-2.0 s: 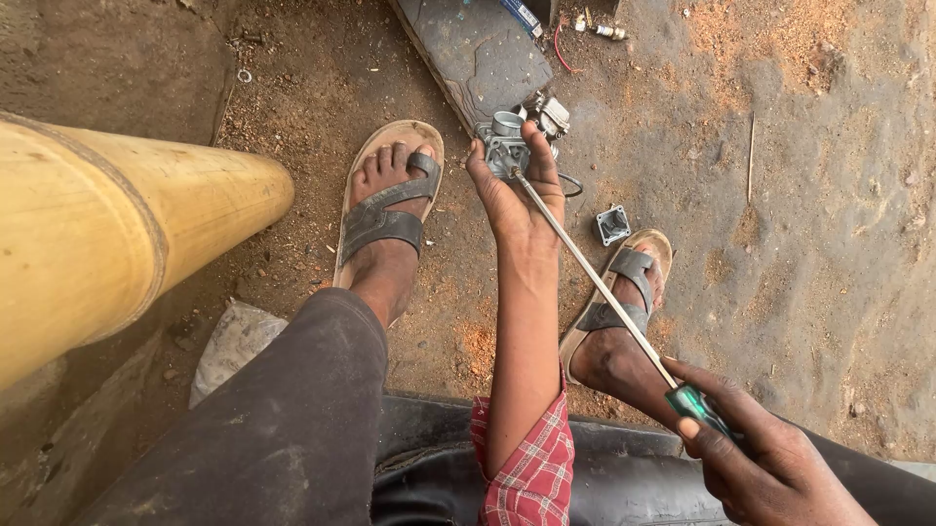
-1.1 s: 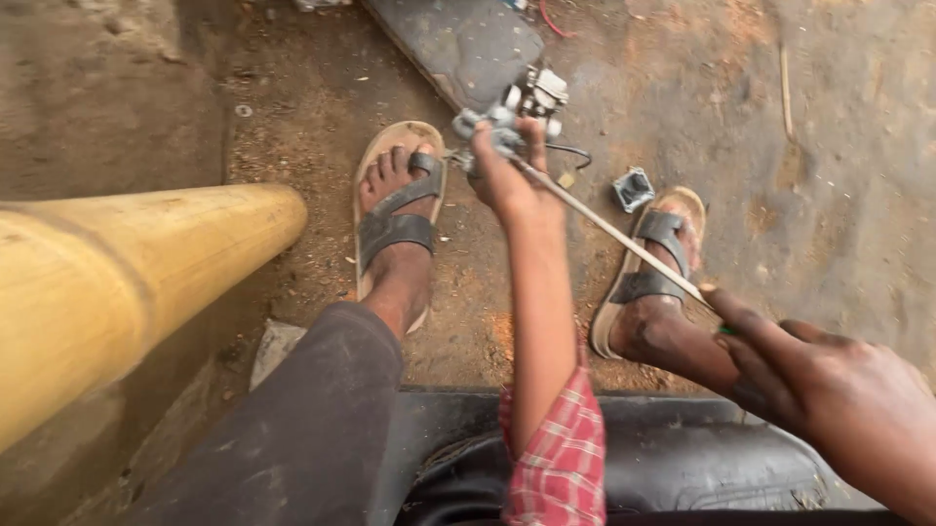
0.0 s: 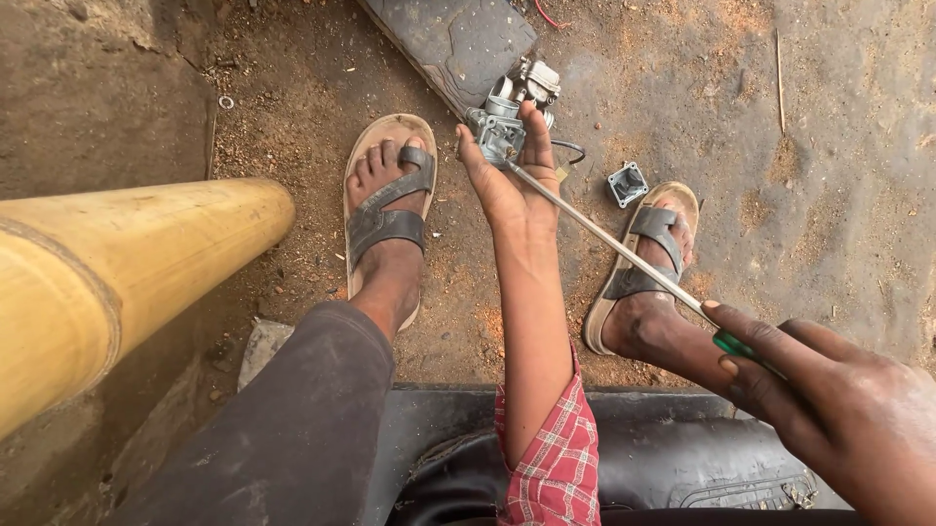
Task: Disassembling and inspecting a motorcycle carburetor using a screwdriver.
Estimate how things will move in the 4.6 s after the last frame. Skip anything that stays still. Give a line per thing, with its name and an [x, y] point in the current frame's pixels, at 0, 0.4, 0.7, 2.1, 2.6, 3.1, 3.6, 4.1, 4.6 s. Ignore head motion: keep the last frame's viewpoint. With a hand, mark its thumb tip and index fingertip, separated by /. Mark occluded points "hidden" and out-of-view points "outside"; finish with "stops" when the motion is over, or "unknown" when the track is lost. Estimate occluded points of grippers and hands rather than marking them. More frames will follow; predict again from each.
silver carburetor body: [497, 131] [498, 128] [501, 131] [510, 127] [516, 130] [519, 134] [525, 135] [533, 132] [544, 129]
green-handled screwdriver: [649, 269] [646, 264] [667, 289] [648, 285] [651, 274] [669, 279] [675, 263] [669, 264] [709, 320]
left hand: [457, 126]/[505, 107] [463, 120]/[501, 106] [467, 122]/[508, 108] [483, 117]/[510, 108] [488, 118]/[519, 110] [491, 120]/[524, 112] [500, 123]/[527, 112] [509, 122]/[535, 116] [522, 122]/[545, 113]
right hand: [730, 377]/[724, 309] [736, 373]/[719, 301] [750, 380]/[732, 319] [739, 415]/[698, 337] [756, 398]/[719, 330] [732, 382]/[756, 330] [763, 365]/[747, 275] [733, 328]/[741, 318] [714, 305]/[710, 336]

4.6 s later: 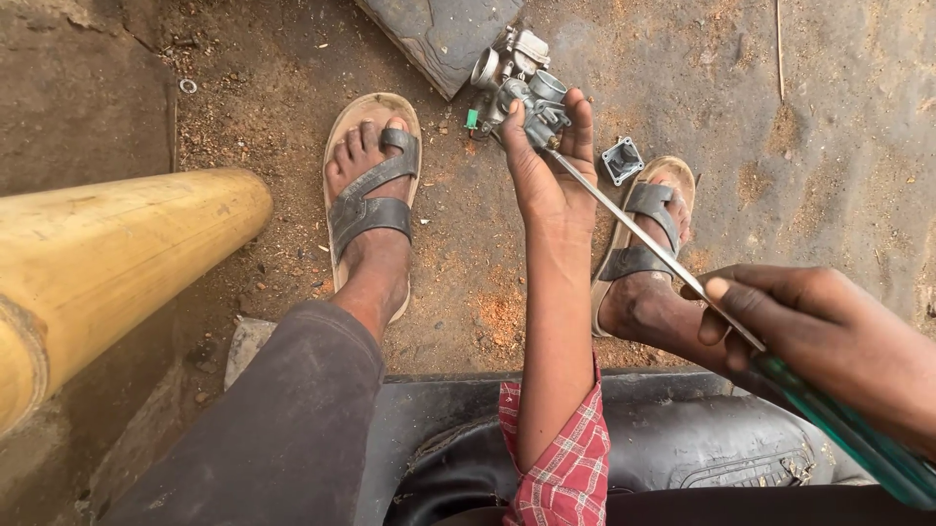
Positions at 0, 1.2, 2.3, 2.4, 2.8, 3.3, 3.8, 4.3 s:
silver carburetor body: [538, 108] [572, 83] [596, 69] [597, 69] [597, 72] [611, 77] [600, 86] [591, 88]
green-handled screwdriver: [717, 307] [734, 308] [737, 336] [742, 339] [728, 351] [750, 336] [767, 350] [764, 351]
small brass jet tube: hidden [576, 125] [596, 109] [599, 108] [602, 108] [616, 110] [602, 116] [596, 118]
left hand: [515, 101]/[539, 91] [551, 66]/[584, 62] [565, 53]/[608, 60] [566, 53]/[609, 60] [565, 54]/[608, 62] [588, 56]/[614, 70] [564, 64]/[617, 78] [557, 70]/[602, 78]
right hand: [721, 291]/[717, 323] [719, 274]/[709, 308] [708, 273]/[683, 276] [711, 286]/[697, 298] [703, 282]/[685, 291] [718, 278]/[710, 273] [723, 282]/[702, 270] [720, 281]/[695, 274]

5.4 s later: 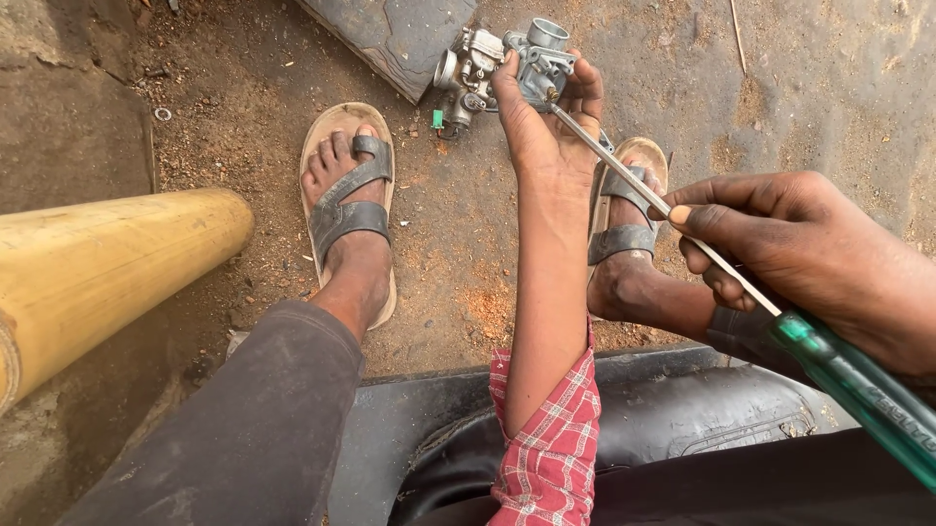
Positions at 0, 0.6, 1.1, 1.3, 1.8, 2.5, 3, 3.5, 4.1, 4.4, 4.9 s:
green-handled screwdriver: [737, 279] [649, 195] [667, 210] [661, 205] [665, 207] [664, 210] [659, 214] [663, 216] [661, 216] [664, 214] [673, 210]
left hand: [507, 52]/[553, 51] [517, 48]/[541, 55] [526, 55]/[552, 62] [519, 57]/[548, 63] [512, 66]/[553, 62] [495, 69]/[533, 63] [491, 69]/[537, 59] [488, 67]/[534, 54] [489, 67]/[533, 53] [488, 70]/[532, 56] [503, 62]/[546, 62]
right hand: [690, 219]/[667, 215] [673, 238]/[710, 238] [681, 224]/[682, 222] [678, 222]/[688, 222] [672, 223]/[674, 212] [667, 228]/[663, 187] [661, 229]/[653, 190] [668, 229]/[657, 226] [662, 228]/[660, 225] [665, 224]/[664, 223] [683, 230]/[683, 234]

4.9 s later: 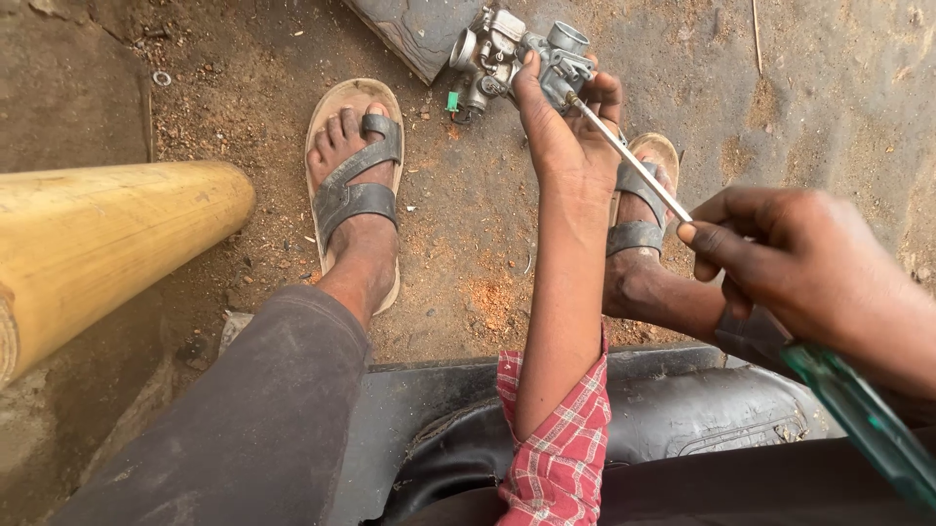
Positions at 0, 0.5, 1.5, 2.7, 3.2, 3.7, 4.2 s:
silver carburetor body: [562, 66] [574, 26] [598, 114] [504, 102] [506, 96] [525, 95] [522, 83]
green-handled screwdriver: [684, 218] [785, 371] [672, 380] [490, 252] stops
left hand: [530, 55]/[572, 59] outside/[583, 16] [575, 83]/[595, 110] [480, 78]/[513, 89] [476, 76]/[504, 95] [495, 79]/[543, 99] [493, 70]/[543, 92]
right hand: [699, 237]/[697, 241] [719, 242]/[687, 267] [659, 295]/[629, 298] [539, 128]/[531, 122] [542, 120]/[550, 118] [550, 124]/[556, 136] [548, 106]/[552, 113]

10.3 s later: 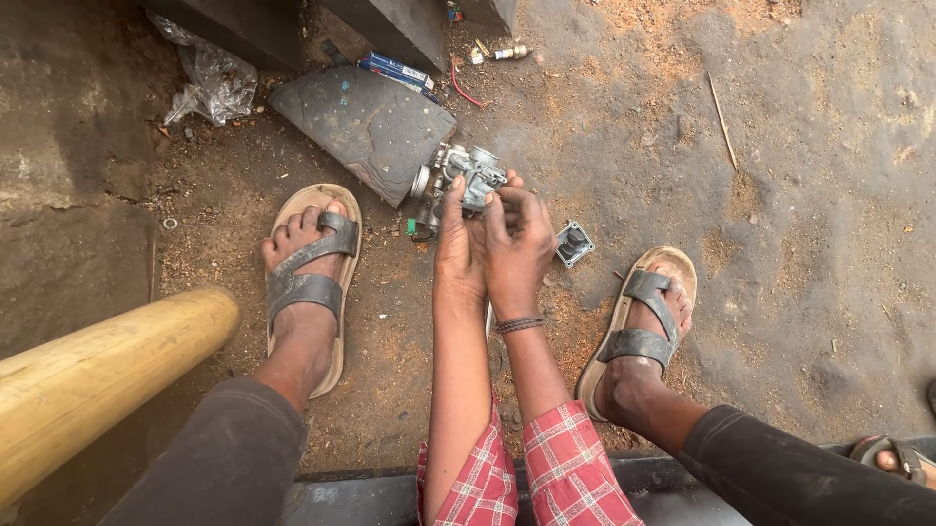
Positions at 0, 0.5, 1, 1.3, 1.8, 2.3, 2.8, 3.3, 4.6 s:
small brass jet tube: hidden hidden hidden hidden hidden hidden [489, 203] [604, 223] hidden
left hand: [456, 180]/[506, 177] [453, 181]/[504, 178] [452, 183]/[507, 177] [454, 184]/[503, 181] [448, 183]/[502, 179] [453, 185]/[507, 181] [444, 187]/[500, 179] [442, 184]/[478, 172] [450, 185]/[501, 177]
right hand: [491, 200]/[500, 197] [489, 199]/[499, 203] [486, 199]/[501, 189] [486, 202]/[495, 196] [482, 199]/[497, 193] [485, 199]/[501, 187] [491, 205]/[494, 193] [614, 226]/[616, 225] [486, 208]/[492, 203]

